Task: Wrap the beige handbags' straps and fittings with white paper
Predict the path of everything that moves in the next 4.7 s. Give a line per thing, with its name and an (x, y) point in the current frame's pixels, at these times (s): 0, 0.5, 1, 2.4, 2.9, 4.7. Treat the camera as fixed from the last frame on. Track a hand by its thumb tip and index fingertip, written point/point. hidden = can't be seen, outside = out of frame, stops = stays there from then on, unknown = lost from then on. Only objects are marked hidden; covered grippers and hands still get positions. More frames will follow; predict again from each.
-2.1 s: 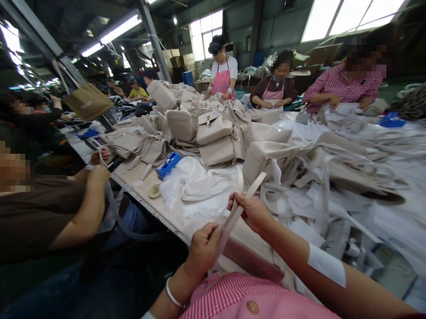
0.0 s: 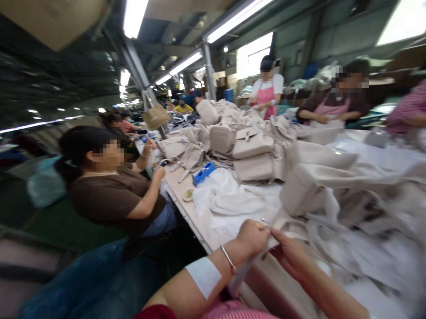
beige handbag: (273, 284) (301, 287) (314, 300) (291, 270) (291, 267) (296, 256)
long white paper strap sleeve: (245, 269) (266, 258) (277, 267) (272, 243) (271, 242) (283, 236)
left hand: (272, 234)/(274, 242) (291, 237)/(289, 248) (306, 247)/(301, 256) (291, 225)/(297, 223) (293, 223)/(294, 225) (295, 223)/(296, 225)
right hand: (275, 227)/(271, 228) (293, 219)/(291, 221) (307, 227)/(295, 230) (306, 241)/(304, 240) (312, 235)/(310, 238) (314, 237)/(312, 233)

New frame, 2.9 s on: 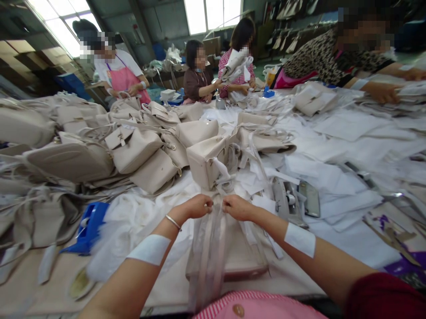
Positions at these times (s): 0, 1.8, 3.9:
beige handbag: (228, 253) (226, 227) (226, 264)
long white paper strap sleeve: (206, 248) (212, 221) (206, 240)
left hand: (210, 211)/(212, 211) (213, 201)/(214, 201) (188, 201)/(187, 209)
right hand: (224, 208)/(225, 212) (226, 201)/(224, 201) (233, 263)/(232, 261)

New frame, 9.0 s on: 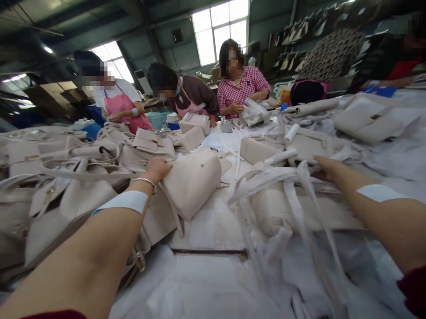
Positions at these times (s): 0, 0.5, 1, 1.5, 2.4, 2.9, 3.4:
beige handbag: (192, 182) (81, 236) hidden outside outside hidden hidden

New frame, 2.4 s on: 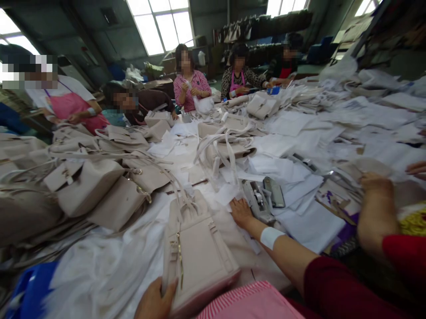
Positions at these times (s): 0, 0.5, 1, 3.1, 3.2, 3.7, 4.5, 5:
beige handbag: (196, 253) (197, 254) (198, 252) (207, 219) (208, 234) (204, 251) (197, 260) (192, 261)
small white paper sheet: hidden hidden hidden (246, 164) (237, 178) (219, 223) (218, 230) (224, 237)
left hand: (176, 277)/(171, 289) (190, 249)/(191, 251) (217, 225)/(218, 221) (230, 219)/(228, 219) (235, 219)/(235, 218) (215, 221)/(206, 215) (218, 229)/(223, 225) (220, 227)/(227, 229)
right hand: (231, 210)/(230, 201) (226, 230)/(225, 233) (220, 241)/(221, 245) (253, 164)/(250, 166) (245, 173)/(240, 175) (227, 225)/(218, 220) (216, 224)/(217, 225) (232, 235)/(215, 209)

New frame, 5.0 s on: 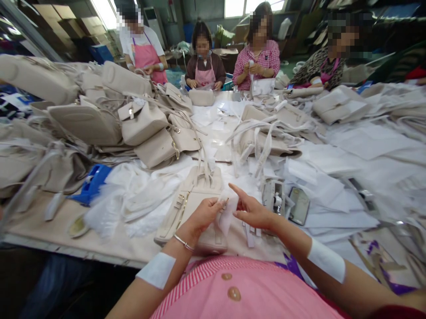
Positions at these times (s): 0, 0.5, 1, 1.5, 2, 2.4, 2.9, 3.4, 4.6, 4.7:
small white paper sheet: (227, 211) (225, 201) (224, 213) (225, 210) (229, 204) (233, 206) (235, 205) (236, 206) (238, 215) (237, 214)
left hand: (228, 200)/(232, 207) (225, 201)/(227, 208) (222, 208)/(230, 217) (226, 215)/(234, 203) (230, 208)/(231, 214) (233, 208)/(233, 218) (236, 208)/(234, 214) (237, 210)/(236, 213) (236, 217)/(236, 212) (236, 214)/(234, 214)
right hand: (235, 213)/(229, 185) (227, 204)/(226, 205) (231, 202)/(228, 196) (231, 201)/(227, 196) (234, 206)/(229, 206) (237, 204)/(236, 207) (283, 220)/(280, 223) (284, 235)/(279, 238) (241, 216)/(239, 220) (241, 216)/(239, 217)

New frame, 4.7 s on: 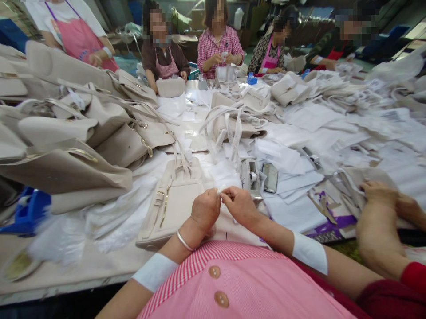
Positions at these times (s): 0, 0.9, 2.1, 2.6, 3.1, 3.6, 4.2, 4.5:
beige handbag: (175, 208) (175, 206) (174, 215) (174, 216) (174, 213) (172, 216) stops
small white paper sheet: (219, 195) (206, 195) (215, 210) (218, 199) (220, 194) (221, 197) (223, 211) (223, 210)
left hand: (218, 195)/(217, 196) (205, 184)/(211, 191) (217, 217)/(221, 218) (212, 211)/(214, 218) (214, 206)/(214, 214) (214, 211)/(214, 214) (220, 216)/(220, 216) (219, 215)/(221, 203)
right hand: (223, 195)/(221, 198) (212, 184)/(213, 192) (212, 208)/(214, 209) (216, 204)/(216, 203) unknown

